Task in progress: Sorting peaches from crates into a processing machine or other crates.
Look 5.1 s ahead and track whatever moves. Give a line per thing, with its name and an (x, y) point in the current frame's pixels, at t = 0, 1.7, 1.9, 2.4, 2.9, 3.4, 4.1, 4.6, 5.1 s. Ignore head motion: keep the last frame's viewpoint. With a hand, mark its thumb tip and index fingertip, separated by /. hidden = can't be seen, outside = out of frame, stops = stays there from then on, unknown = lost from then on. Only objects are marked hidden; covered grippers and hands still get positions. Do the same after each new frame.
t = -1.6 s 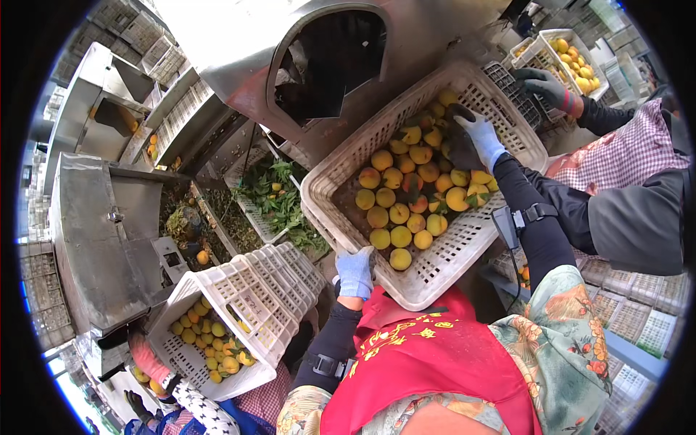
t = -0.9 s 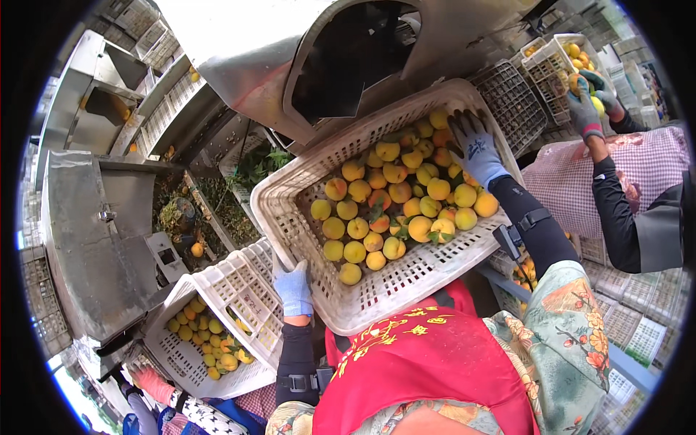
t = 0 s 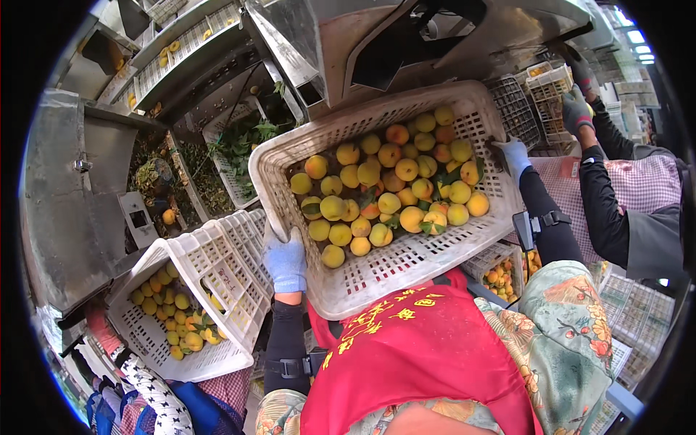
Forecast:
white plastic crate of peaches: (386, 198) (386, 197) (386, 192) (398, 201) (395, 184) stops
yellow peach: hidden hidden hidden (415, 213) (434, 188) (424, 193) (416, 210) (408, 171) (379, 89)
left hand: (296, 229)/(273, 217) (274, 231)/(237, 219) (274, 233)/(238, 221) (289, 220)/(257, 200) (402, 210)/(385, 182) (320, 172)/(300, 139) (198, 142)/(152, 125) (405, 171)/(398, 144) (376, 234)/(366, 202)
right hand: (490, 145)/(504, 143) (421, 216)/(426, 195) (427, 212)/(438, 201) (400, 195)/(396, 198) (433, 165)/(418, 168) (418, 172)/(406, 171) (418, 216)/(388, 174) (399, 202)/(424, 125) (372, 118)/(401, 52)

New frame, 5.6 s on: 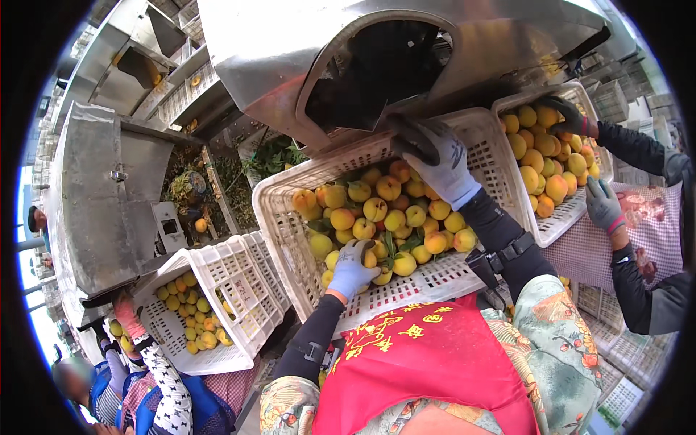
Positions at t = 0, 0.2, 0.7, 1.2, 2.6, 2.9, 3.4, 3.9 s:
orange-yellow peach: (368, 259) (375, 255) (395, 236) (394, 217) hidden hidden hidden hidden
red-blushed peach: hidden hidden (401, 197) (386, 138) hidden hidden hidden hidden
yellow peach: hidden hidden hidden hidden hidden hidden (367, 180) (340, 177)
yellow peach: hidden hidden hidden hidden hidden hidden (400, 177) (382, 126)
left hand: (376, 266)/(371, 239) (378, 239)/(378, 232) (394, 222)/(396, 198) (401, 216)/(388, 180) (390, 224)/(381, 195) (383, 223)/(385, 197) (355, 185)/(379, 165) (323, 191)/(338, 163)
right hand: (402, 151)/(405, 117) (431, 191)/(445, 165) (404, 202)/(407, 163) (376, 166)/(404, 101) (375, 105)/(389, 52) (412, 172)/(429, 146) (403, 202)/(408, 141) (373, 156)/(402, 97)

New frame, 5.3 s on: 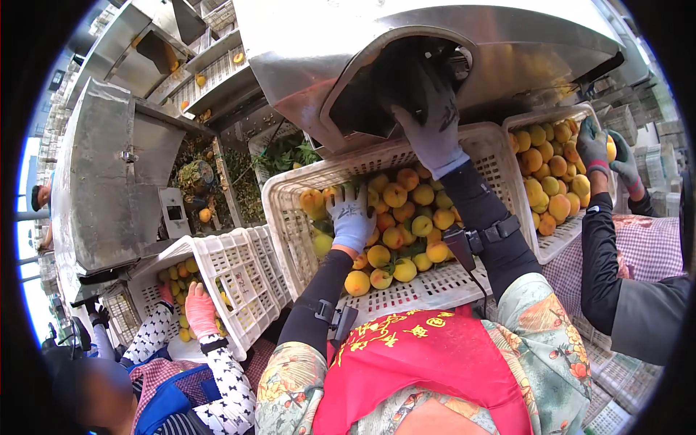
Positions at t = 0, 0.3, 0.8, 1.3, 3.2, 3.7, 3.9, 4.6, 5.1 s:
red-blushed peach: hidden hidden (389, 168) (377, 74) hidden hidden hidden hidden hidden
left hand: (376, 209)/(365, 186) (374, 213)/(369, 185) (358, 186)/(361, 165) (324, 181)/(359, 167) (332, 191)/(368, 167) (353, 194)/(355, 163) (371, 203)/(352, 167) (368, 225)/(350, 218) (375, 217)/(373, 189)
right hand: (385, 119)/(403, 75) (390, 209)/(398, 176) (384, 192)/(402, 131) (368, 106)/(395, 50) (383, 202)/(404, 136) (362, 123)/(402, 62) (350, 212)/(368, 144) (388, 191)/(394, 165) (381, 193)/(374, 174)

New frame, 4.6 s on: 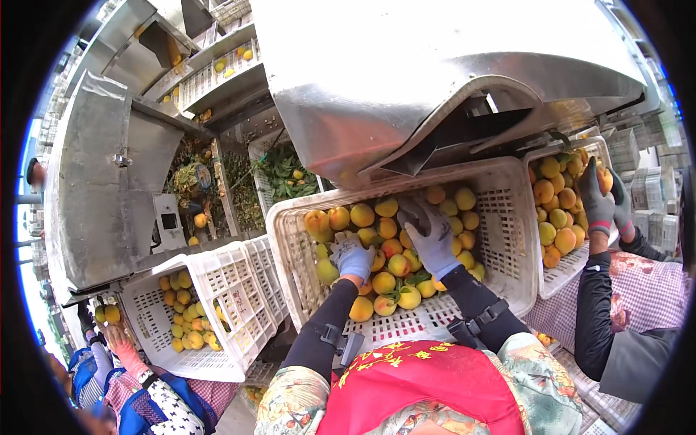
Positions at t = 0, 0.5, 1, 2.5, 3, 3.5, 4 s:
greenish-yellow peach: hidden (389, 214) (412, 179) hidden hidden hidden hidden
orange-yellow peach: hidden (383, 248) (378, 227) hidden hidden hidden hidden
yellow peach: hidden hidden hidden hidden (376, 220) (355, 214) (383, 207)
red-blushed peach: hidden hidden hidden hidden (409, 221) (406, 160) hidden
left hand: (374, 247)/(355, 238) (385, 244)/(385, 215) (380, 208)/(384, 179) (387, 239)/(358, 224) (342, 226)/(384, 204) (324, 222)/(363, 188) (376, 215)/(370, 183)
right hand: (402, 220)/(411, 193) (396, 223)/(388, 199) (400, 210)/(443, 155) (398, 221)/(405, 193) (412, 242)/(410, 184) (398, 178)/(437, 129) (378, 246)/(402, 177)

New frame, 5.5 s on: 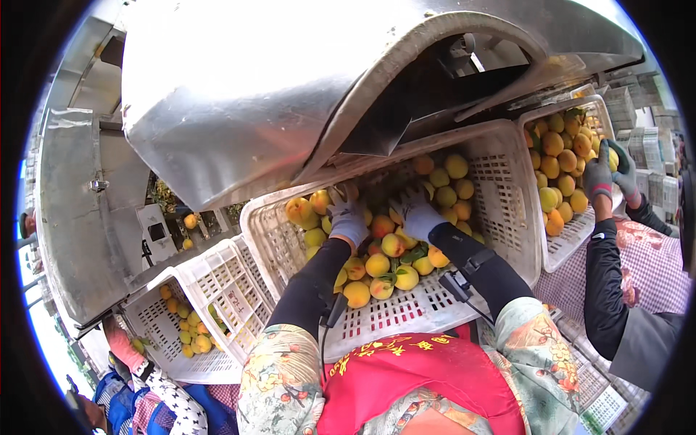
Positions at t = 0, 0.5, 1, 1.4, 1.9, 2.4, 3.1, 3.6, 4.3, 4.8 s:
large orange-yellow peach: hidden (396, 221) (388, 280) (389, 235) (361, 134) hidden hidden hidden hidden hidden
yellow peach: hidden (344, 239) (315, 258) (326, 243) (302, 259) (320, 240) (318, 232) (329, 223) (363, 180) (357, 108)
yellow peach with leaves: hidden (362, 217) (343, 206) (343, 183) (331, 203) (364, 216) (365, 136) (358, 89) hidden hidden
left hand: (363, 230)/(358, 194) (333, 248)/(353, 206) (290, 279)/(327, 222) (329, 261)/(346, 212) (270, 282)/(328, 203) (303, 251)/(331, 210) (276, 237)/(334, 199) (281, 218)/(347, 194) (338, 213)/(356, 181) (401, 240)/(388, 212)
right hand: (402, 221)/(394, 197) (415, 232)/(393, 194) (400, 299)/(403, 259) (381, 262)/(403, 189) (361, 164)/(388, 99) (370, 260)/(362, 187) (383, 165)/(397, 99) (368, 113)/(371, 65) (369, 206)/(383, 135) (369, 120)/(365, 55)

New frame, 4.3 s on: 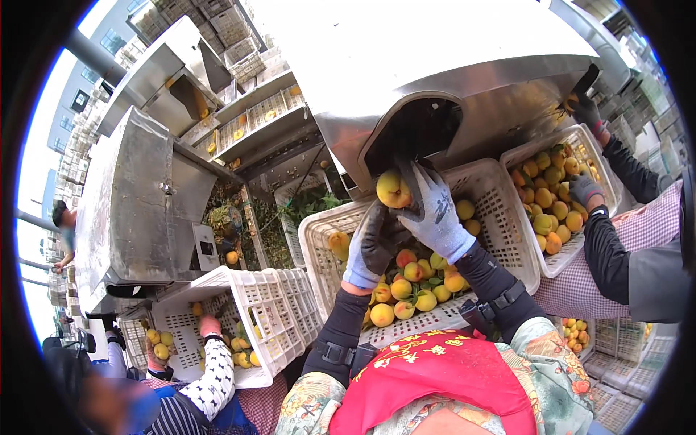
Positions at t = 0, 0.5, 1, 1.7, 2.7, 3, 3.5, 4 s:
yellow peach: (394, 189) (390, 150) hidden hidden hidden hidden hidden hidden
leafy yellow peach: hidden hidden hidden (414, 214) (398, 171) hidden hidden hidden
red-orange peach: hidden hidden hidden (388, 236) (364, 234) (357, 229) (364, 224) (381, 220)
orange creased peach: hidden hidden hidden hidden (383, 220) (383, 213) (389, 189) hidden
left hand: (376, 218)/(389, 201) (424, 274)/(413, 253) (422, 271)/(405, 251) (388, 236)/(404, 215) (362, 237)/(374, 210) (344, 236)/(370, 201) (333, 229)/(374, 192) (356, 215)/(384, 203)
right hand: (397, 210)/(404, 160) (398, 159)/(394, 119) (435, 252)/(435, 235) (426, 225)/(422, 198) (388, 191)/(416, 150) (388, 139)/(409, 108) (386, 210)/(401, 158) (388, 144)/(404, 108)

